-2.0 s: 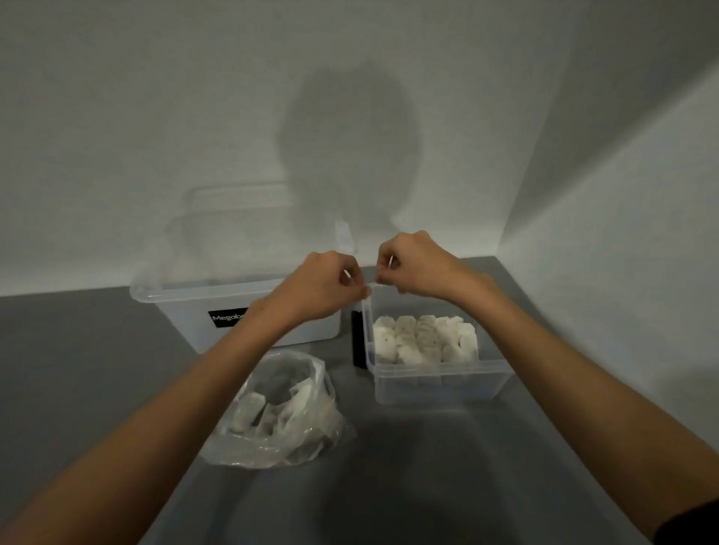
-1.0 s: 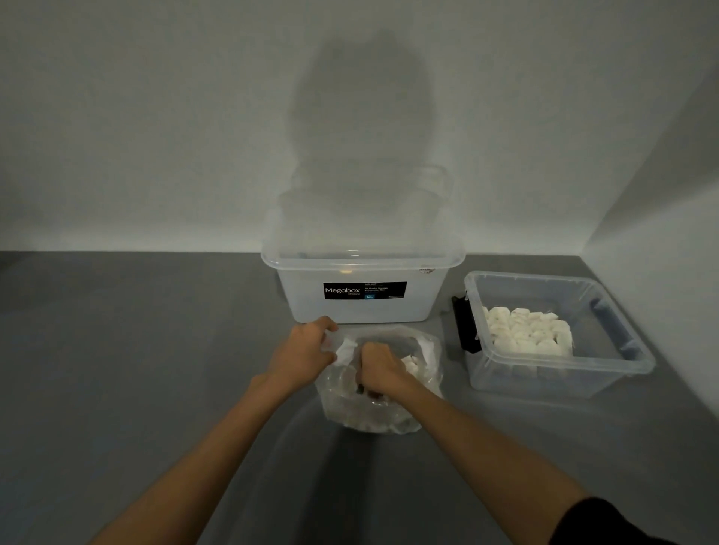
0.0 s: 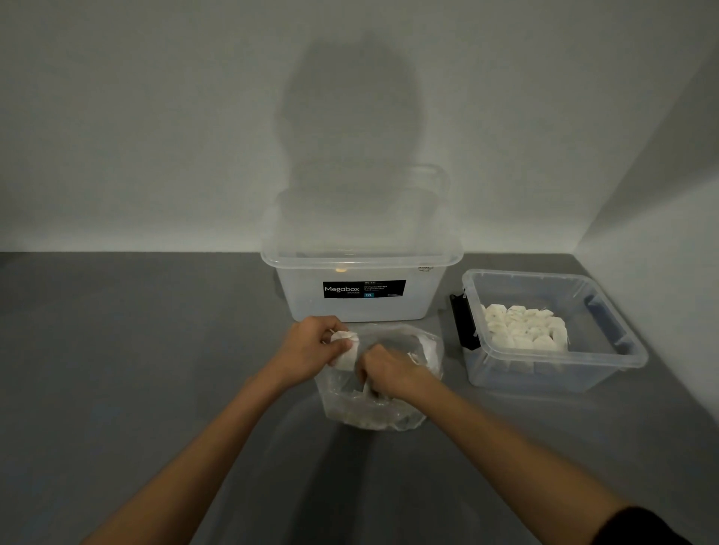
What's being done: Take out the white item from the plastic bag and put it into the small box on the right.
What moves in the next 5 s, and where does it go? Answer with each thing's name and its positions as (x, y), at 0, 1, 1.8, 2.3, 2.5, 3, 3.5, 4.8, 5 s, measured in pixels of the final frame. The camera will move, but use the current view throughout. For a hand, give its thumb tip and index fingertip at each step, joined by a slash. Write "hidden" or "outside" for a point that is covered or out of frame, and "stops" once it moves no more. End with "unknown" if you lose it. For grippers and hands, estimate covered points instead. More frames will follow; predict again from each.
white tea bag: (345, 349) (430, 320) (537, 289) (524, 304) (521, 310) (507, 330) hidden hidden hidden
white tea bag: hidden (455, 298) (565, 286) (557, 308) (549, 310) (538, 331) (524, 335) hidden hidden
left hand: (349, 340)/(348, 341) (423, 302)/(431, 299) (554, 279)/(548, 281) (521, 286)/(528, 280) (524, 290)/(523, 294) (497, 319)/(495, 319) (488, 312)/(487, 308) (395, 342)/(400, 348) (391, 355)/(392, 360)
right hand: (369, 372)/(366, 384) (457, 311)/(458, 310) (562, 274)/(563, 273) (562, 291)/(560, 293) (558, 295)/(549, 294) (548, 312)/(539, 315) (532, 320)/(524, 319) (421, 303)/(414, 304) (414, 320)/(401, 325)

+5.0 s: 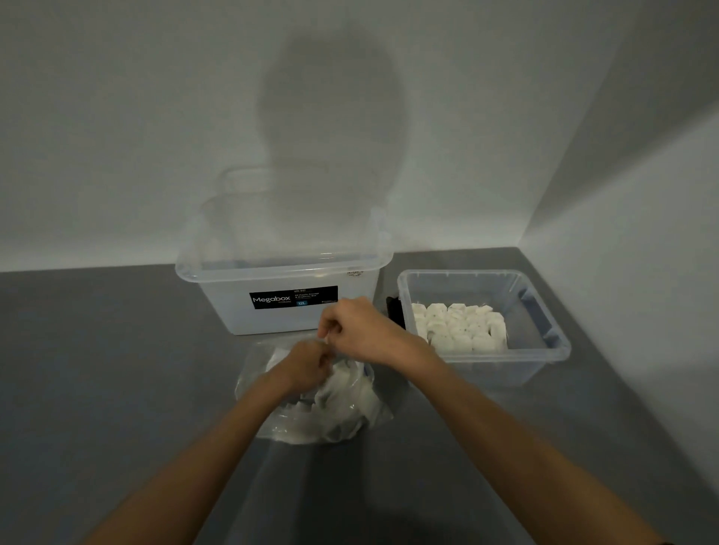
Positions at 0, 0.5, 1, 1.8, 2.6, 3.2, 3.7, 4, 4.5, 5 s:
white tea bag: hidden (315, 363) (289, 336) (280, 346) (260, 359) (274, 351) (295, 329) (333, 317) (414, 293) (472, 330)
white tea bag: hidden hidden (297, 389) (297, 389) (301, 353) (304, 326) (311, 311) (345, 308) (443, 281) (493, 329)
left hand: (324, 364)/(327, 370) (304, 352)/(307, 351) (276, 328)/(278, 308) (284, 353)/(279, 345) (253, 343)/(259, 337) (264, 344)/(271, 344) (310, 311)/(309, 314) (344, 310)/(340, 308) (420, 277)/(421, 277) (473, 316)/(475, 317)
right hand: (334, 330)/(323, 335) (338, 328)/(322, 327) (292, 338)/(291, 339) (294, 333)/(292, 333) (298, 391)/(305, 373) (319, 330)/(314, 320) (330, 322)/(330, 313) (344, 288)/(339, 287) (450, 258)/(447, 261) (505, 309)/(501, 318)

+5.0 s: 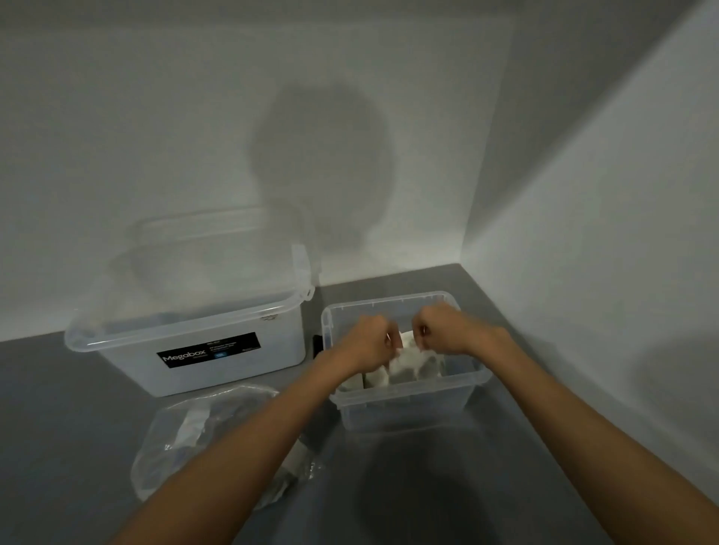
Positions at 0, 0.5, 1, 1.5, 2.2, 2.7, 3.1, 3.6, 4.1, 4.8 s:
white tea bag: hidden hidden hidden hidden hidden hidden (195, 421) (198, 403) (187, 405) (207, 386)
white tea bag: hidden hidden hidden hidden hidden hidden (188, 421) (191, 405) (181, 408) (193, 394)
left hand: (394, 347)/(398, 347) (392, 363)/(393, 359) (394, 359)/(391, 354) (313, 332)/(317, 328) (191, 429)/(204, 419) (190, 435)/(202, 430) (168, 393)/(179, 388) (181, 414)/(187, 393) (172, 402)/(185, 386) (180, 397)/(189, 390)
right hand: (427, 335)/(425, 344) (421, 356)/(424, 359) (421, 347)/(425, 354) (335, 311)/(334, 314) (219, 447)/(215, 450) (223, 469)/(215, 463) (205, 411)/(208, 409) (200, 416)/(212, 403) (194, 414)/(194, 417) (211, 407)/(208, 399)

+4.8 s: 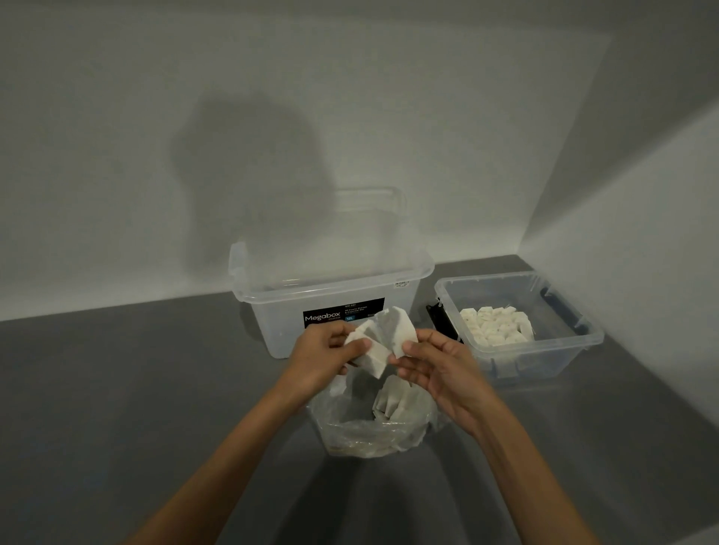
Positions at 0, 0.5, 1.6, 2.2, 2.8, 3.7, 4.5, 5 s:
white tea bag: (397, 330) (402, 317) (544, 320) hidden hidden hidden hidden hidden
white tea bag: (375, 339) (380, 331) (522, 296) (514, 300) (522, 301) (521, 336) hidden hidden
white tea bag: (368, 352) (377, 341) (506, 303) (502, 309) (505, 307) (511, 325) (541, 341) hidden
left hand: (366, 341)/(368, 336) (400, 329)/(396, 332) (522, 293)/(511, 303) (514, 298)/(504, 305) (516, 297)/(512, 298) (510, 317)/(505, 313) (538, 341)/(534, 334) (545, 322)/(536, 316)
right hand: (402, 348)/(398, 341) (396, 333)/(400, 329) (547, 304)/(536, 309) (533, 323)/(520, 311) (518, 286)/(515, 287) (526, 334)/(520, 334) (563, 292)/(553, 290) (567, 292)/(554, 291)

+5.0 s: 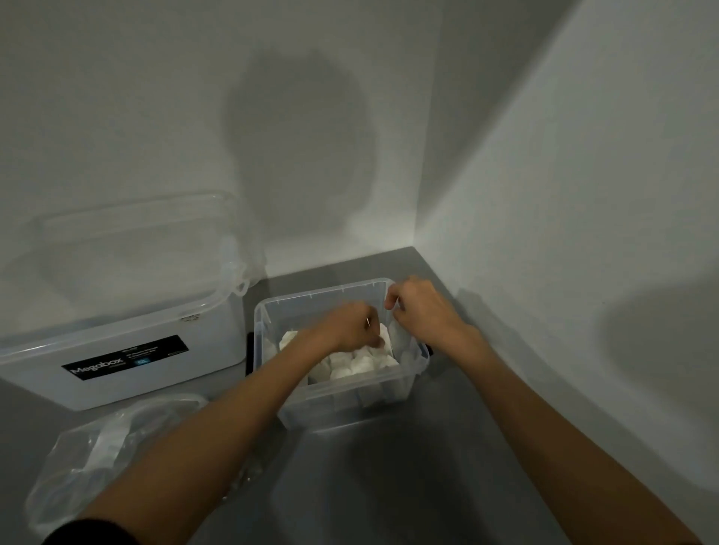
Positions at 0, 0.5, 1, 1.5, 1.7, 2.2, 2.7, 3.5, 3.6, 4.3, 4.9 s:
white tea bag: hidden hidden hidden hidden (95, 453) (71, 467) (46, 447) (165, 372) (207, 342) (324, 374) (349, 375)
white tea bag: hidden hidden hidden hidden (79, 458) (53, 472) (26, 455) (62, 394) (90, 376) (214, 338) (244, 341)
white tea bag: hidden hidden hidden hidden (125, 442) (109, 453) (88, 438) (114, 373) (135, 358) (221, 333) (243, 337)
left hand: (381, 342)/(374, 334) (201, 338)/(205, 335) (104, 473)/(125, 461) (105, 458)/(119, 445) (81, 432)/(96, 419) (101, 451)/(113, 431) (80, 440)/(107, 427) (116, 385)/(134, 377) (141, 366)/(156, 360) (231, 337)/(241, 335) (251, 341)/(261, 339)
right hand: (402, 305)/(390, 305) (251, 315)/(243, 317) (152, 442)/(153, 448) (160, 449)/(167, 433) (146, 433)/(138, 434) (114, 437)/(121, 437) (85, 450)/(105, 416) (209, 363)/(195, 368) (243, 333)/(229, 334) (334, 372)/(318, 371) (354, 366)/(344, 368)

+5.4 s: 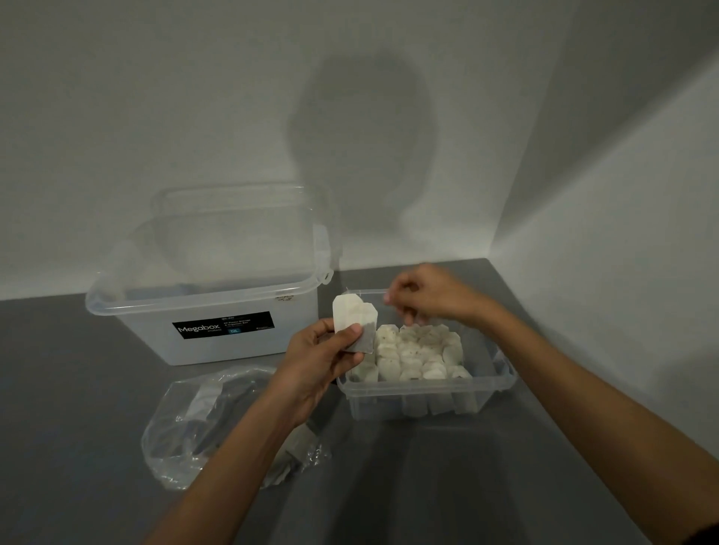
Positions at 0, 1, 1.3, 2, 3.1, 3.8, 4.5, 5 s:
white tea bag: (365, 326) (406, 373) (412, 374) hidden hidden hidden hidden hidden
white tea bag: (349, 321) (339, 316) (350, 319) (386, 373) hidden hidden hidden hidden
white tea bag: hidden hidden hidden hidden hidden hidden (192, 390) (199, 352)
bunch of white tea bags: hidden hidden hidden hidden hidden hidden (236, 401) (250, 343)
left hand: (359, 327)/(361, 324) (342, 318)/(346, 320) (351, 321)/(354, 323) (350, 331)/(348, 326) (244, 414)/(248, 418) (242, 402)/(246, 402) (183, 379)/(188, 380) (197, 361)/(197, 357)
right hand: (387, 298)/(390, 306) (397, 368)/(392, 365) (375, 303)/(376, 311) (387, 367)/(381, 362) (249, 414)/(247, 412) (264, 402)/(267, 382) (251, 392)/(254, 400) (244, 346)/(244, 341)

